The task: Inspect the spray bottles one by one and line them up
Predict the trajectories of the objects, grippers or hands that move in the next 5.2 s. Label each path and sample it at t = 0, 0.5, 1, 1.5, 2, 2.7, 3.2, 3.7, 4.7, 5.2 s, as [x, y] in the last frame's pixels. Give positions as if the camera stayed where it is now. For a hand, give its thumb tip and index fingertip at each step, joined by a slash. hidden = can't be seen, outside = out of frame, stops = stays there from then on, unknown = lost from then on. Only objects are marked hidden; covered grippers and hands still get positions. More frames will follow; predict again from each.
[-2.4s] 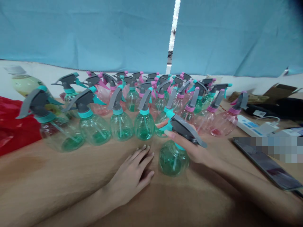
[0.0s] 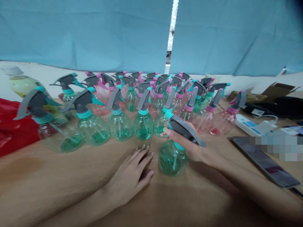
green spray bottle with grey trigger head: [174, 151] [174, 151] [174, 150] [174, 151] [174, 152] [121, 171] [19, 211] outside [11, 148] [12, 142]
green spray bottle with grey trigger head: [55, 129] [55, 129] [55, 129] [55, 129] [55, 129] [55, 129] [55, 129] [55, 129] [55, 138] [51, 150]
left hand: [152, 171]/[153, 154] [152, 171]/[153, 154] [152, 172]/[153, 154] [152, 171]/[153, 154] [151, 171]/[153, 154] [128, 192]/[119, 160] [53, 213]/[34, 178] [7, 183]/outside [17, 156]/[5, 138] outside
right hand: [165, 132]/[167, 137] [165, 134]/[161, 130] [165, 135]/[161, 126] [164, 137]/[159, 123] [164, 136]/[161, 119] [94, 158]/[98, 140] outside [6, 164]/[42, 132] [35, 134]/[55, 125] [26, 149]/[50, 137]

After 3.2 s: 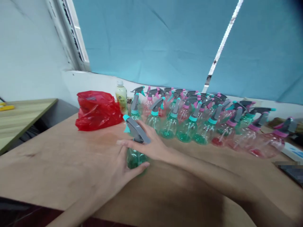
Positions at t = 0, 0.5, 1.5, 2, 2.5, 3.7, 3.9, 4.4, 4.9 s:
green spray bottle with grey trigger head: [137, 151] [112, 132] [113, 122] [114, 118] stops
green spray bottle with grey trigger head: [135, 115] [135, 115] [134, 121] [134, 127] [161, 151] [221, 151] [219, 151] [229, 146] [229, 146]
left hand: [145, 161]/[135, 139] [119, 138]/[110, 126] [119, 126]/[111, 115] [113, 136]/[103, 123] [166, 169]/[159, 141] [230, 175]/[210, 143] [219, 175]/[204, 145] [211, 175]/[202, 148] [207, 170]/[201, 150]
right hand: [122, 145]/[126, 129] [130, 126]/[137, 115] [129, 116]/[136, 113] [129, 122]/[135, 119] [164, 152]/[166, 147] [219, 132]/[214, 127] [220, 132]/[216, 130] [223, 130]/[219, 130] [224, 128]/[221, 135]

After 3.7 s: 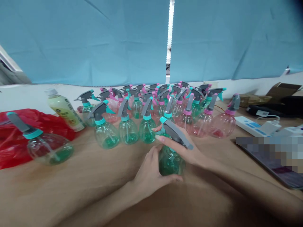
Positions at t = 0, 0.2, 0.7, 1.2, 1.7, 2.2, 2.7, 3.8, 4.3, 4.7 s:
green spray bottle with grey trigger head: [171, 155] [171, 155] [174, 149] stops
left hand: [183, 179]/[166, 145] [174, 181]/[163, 147] [170, 181]/[164, 150] [167, 176]/[163, 153] [167, 174]/[162, 153] stops
right hand: [158, 138]/[155, 132] [160, 137]/[158, 134] [164, 133]/[163, 133] [166, 131]/[168, 137] [166, 133]/[164, 133] [165, 135]/[161, 127] [165, 135]/[161, 125] [165, 134]/[163, 132] [166, 133]/[167, 133] [165, 133]/[167, 136]

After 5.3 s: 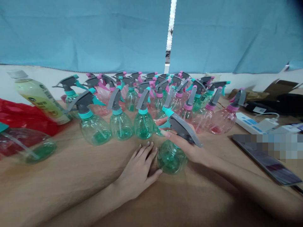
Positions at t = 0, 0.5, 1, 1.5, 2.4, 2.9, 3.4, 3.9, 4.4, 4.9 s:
right hand: [163, 135]/[160, 124] [164, 135]/[160, 124] [163, 135]/[160, 125] [164, 134]/[160, 127] [164, 132]/[164, 133] [163, 133]/[161, 127] [164, 133]/[159, 123] [164, 134]/[160, 125] [164, 134]/[160, 126] [164, 132]/[163, 129]

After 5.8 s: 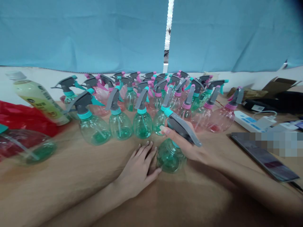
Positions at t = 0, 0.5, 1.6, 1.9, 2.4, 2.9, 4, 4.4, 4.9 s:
green spray bottle with grey trigger head: [172, 149] [171, 149] [172, 149] [172, 149] [172, 149] [141, 161] [57, 145] [58, 139] [58, 134]
green spray bottle with grey trigger head: [92, 124] [92, 124] [92, 124] [92, 124] [92, 124] [92, 124] [89, 130] [91, 129] [94, 149]
left hand: [160, 170]/[157, 149] [160, 170]/[157, 149] [161, 170]/[157, 149] [161, 170]/[157, 149] [160, 170]/[156, 149] [145, 179]/[136, 151] [54, 151]/[40, 138] [57, 146]/[42, 130] [61, 172]/[56, 151]
right hand: [161, 129]/[169, 135] [162, 132]/[160, 126] [163, 132]/[161, 128] [163, 129]/[169, 134] [163, 130]/[163, 129] [122, 145]/[123, 132] [31, 117]/[63, 109] [34, 113]/[76, 121] [42, 145]/[67, 142]

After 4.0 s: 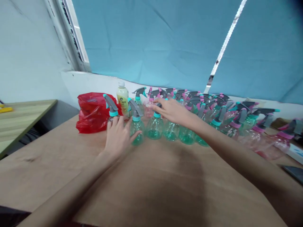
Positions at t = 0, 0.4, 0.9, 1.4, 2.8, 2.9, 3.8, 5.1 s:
green spray bottle with grey trigger head: [136, 127] [137, 124] [137, 120] stops
green spray bottle with grey trigger head: [155, 122] [155, 122] [161, 136] [187, 155] [226, 155] [227, 154] [227, 155] [229, 156]
left hand: [140, 130]/[132, 119] [141, 127]/[133, 115] [149, 144]/[141, 130] unknown
right hand: [150, 105]/[153, 105] [146, 103]/[156, 114] [156, 122]/[162, 124] [207, 150]/[193, 136] [233, 136]/[227, 132] [232, 136]/[226, 132] [235, 134]/[229, 138] [233, 138]/[227, 129]

